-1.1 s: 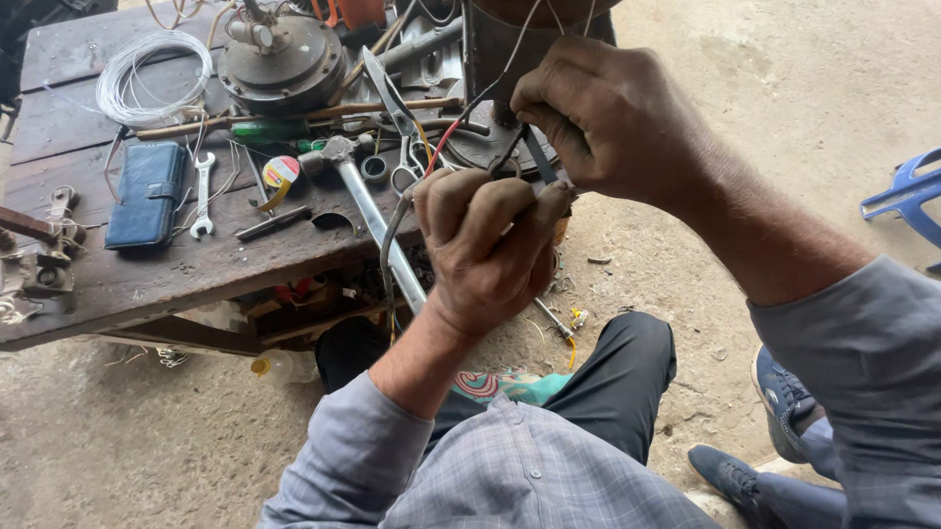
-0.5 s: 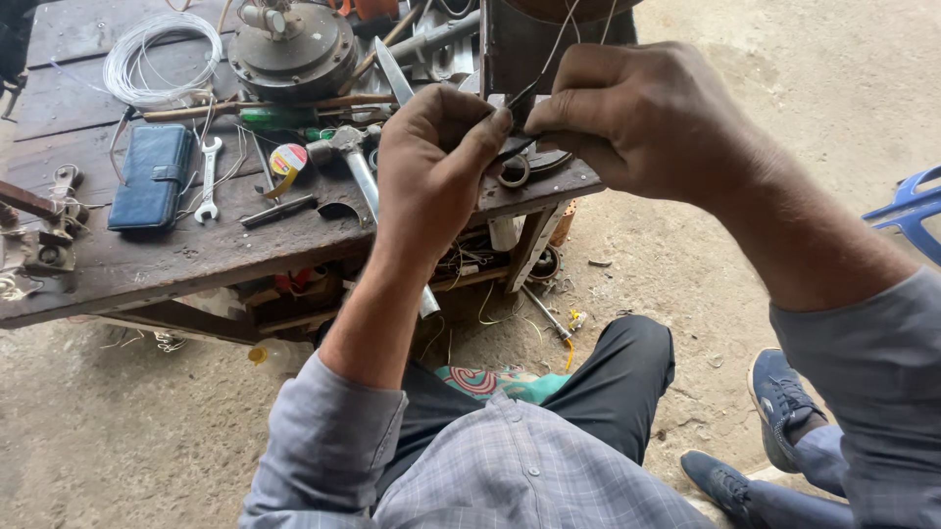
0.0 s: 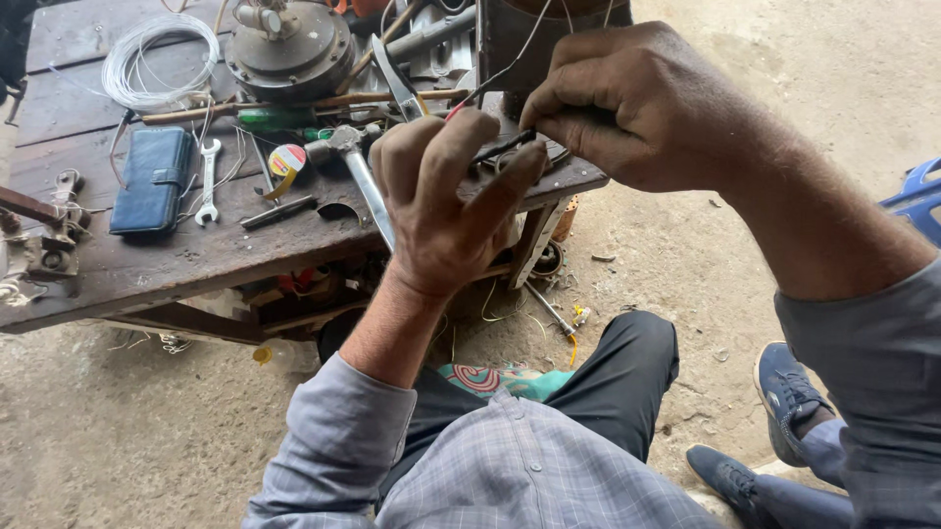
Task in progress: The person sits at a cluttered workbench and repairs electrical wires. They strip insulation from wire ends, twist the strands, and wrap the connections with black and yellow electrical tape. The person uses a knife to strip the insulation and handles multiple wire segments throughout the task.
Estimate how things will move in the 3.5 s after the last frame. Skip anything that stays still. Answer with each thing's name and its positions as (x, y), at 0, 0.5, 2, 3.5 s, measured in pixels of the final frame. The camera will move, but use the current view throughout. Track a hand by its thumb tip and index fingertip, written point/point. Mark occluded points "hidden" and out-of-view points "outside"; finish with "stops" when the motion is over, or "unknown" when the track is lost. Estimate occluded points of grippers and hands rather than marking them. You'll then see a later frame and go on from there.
grey cable with coloured wires: (441, 165) (445, 147) (436, 193) (440, 191)
strip of black electrical tape: (512, 143) (504, 143) (506, 168) (504, 160)
left hand: (525, 177)/(535, 157) (496, 95)/(483, 99) (500, 174)/(485, 111) (514, 181)/(512, 169)
right hand: (554, 132)/(535, 116) (544, 143)/(535, 123) (549, 164)/(527, 140) (532, 147)/(519, 133)

